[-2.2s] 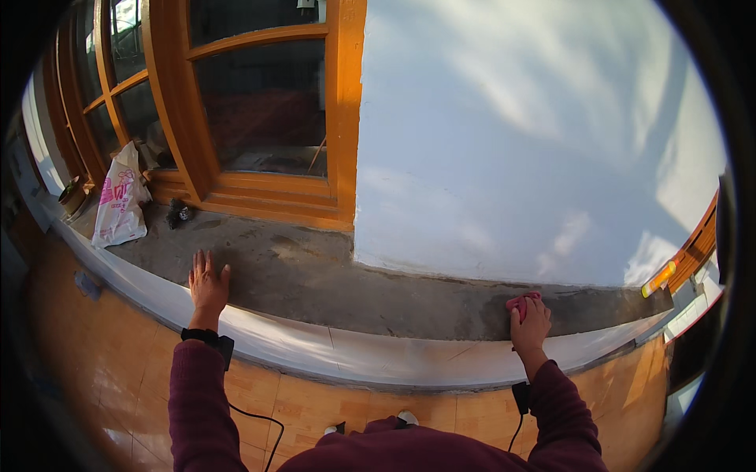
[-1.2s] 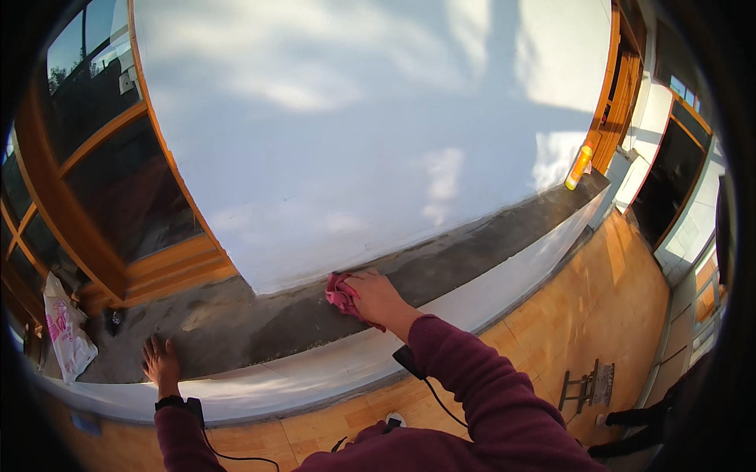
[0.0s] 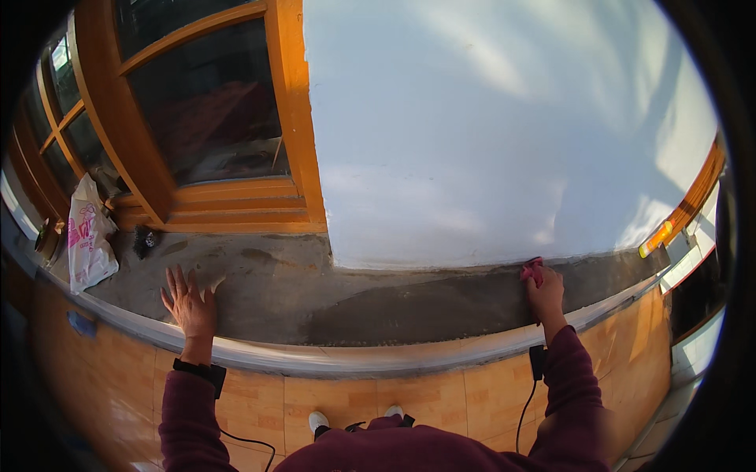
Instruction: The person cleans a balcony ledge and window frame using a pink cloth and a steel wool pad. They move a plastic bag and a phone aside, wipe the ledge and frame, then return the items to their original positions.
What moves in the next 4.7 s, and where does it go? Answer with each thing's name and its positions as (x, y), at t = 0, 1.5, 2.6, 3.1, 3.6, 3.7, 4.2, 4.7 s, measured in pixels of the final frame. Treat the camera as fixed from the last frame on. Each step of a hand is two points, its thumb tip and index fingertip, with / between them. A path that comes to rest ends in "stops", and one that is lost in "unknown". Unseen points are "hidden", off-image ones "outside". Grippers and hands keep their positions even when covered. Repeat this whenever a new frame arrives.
pink cloth: (533, 271) (271, 305) (277, 239) (187, 242) (309, 243) (325, 248) (339, 285) (183, 290)
left hand: (204, 291)/(190, 272) (237, 287)/(218, 267) (302, 271)/(294, 248) (196, 258)/(187, 242) (309, 274)/(312, 248) (323, 264)/(326, 238) (353, 320)/(349, 295) (189, 305)/(187, 291)
right hand: (530, 279)/(536, 268) (400, 277)/(412, 266) (430, 297)/(448, 278) (429, 299)/(447, 280) (423, 300)/(442, 280) unknown

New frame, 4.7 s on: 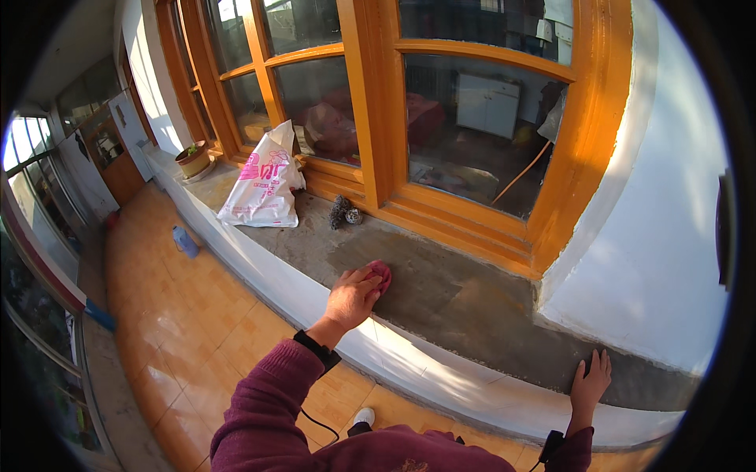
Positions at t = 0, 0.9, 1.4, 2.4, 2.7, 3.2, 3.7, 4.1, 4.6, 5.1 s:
pink cloth: (378, 277) (314, 213) (404, 233) (331, 222) (380, 230) (394, 278) (302, 235) stops
white plastic bag with pink print: (265, 184) (265, 184) (265, 184) (265, 184) (265, 184) (265, 184) (265, 184) (265, 184) (279, 191) (269, 190)
large loose steel wool pad: (339, 212) (339, 212) (419, 248) (448, 270) stops
small steel wool ball: (352, 216) (352, 216) (439, 248) (468, 261) stops
left hand: (376, 293)/(380, 280) (315, 225)/(315, 212) (406, 262)/(413, 242) (339, 224)/(333, 211) (392, 251)/(389, 233) (387, 301)/(396, 280) (302, 251)/(306, 237) (302, 253)/(307, 237) (305, 254)/(309, 246) (303, 252)/(309, 238)
right hand: (584, 366)/(596, 353) (596, 378)/(606, 363) (590, 375)/(602, 360) (588, 378)/(600, 363) (587, 374)/(599, 359) (593, 373)/(603, 359) (491, 298)/(497, 276) (293, 187)/(324, 186) (313, 172)/(316, 176) (312, 162)/(314, 156)

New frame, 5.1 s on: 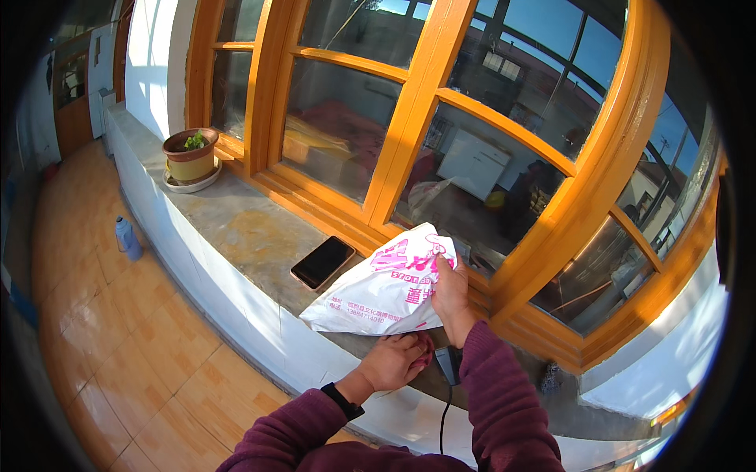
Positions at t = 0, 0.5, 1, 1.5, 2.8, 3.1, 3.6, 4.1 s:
pink cloth: (422, 350) (420, 356) (415, 348) (390, 315) (364, 300) (371, 302) (367, 302) (363, 302)
white plastic bag with pink print: (390, 287) (461, 310) (516, 369) (565, 380) (571, 379) stops
black smartphone: (323, 262) (323, 262) (323, 262) (323, 262) (323, 262) (323, 262) (319, 271) (342, 275)
left hand: (420, 368)/(425, 350) (417, 367)/(422, 351) (409, 367)/(418, 347) (383, 332)/(389, 314) (362, 317)/(365, 302) (369, 322)/(373, 301) (375, 328)/(378, 311) (373, 328)/(377, 305)
right hand: (437, 253)/(435, 242) (512, 281)/(513, 268) (557, 335)/(556, 321) (601, 363)/(604, 354) (597, 367)/(618, 361) (439, 329)/(455, 291) (323, 261)/(307, 249) (363, 276)/(354, 258)

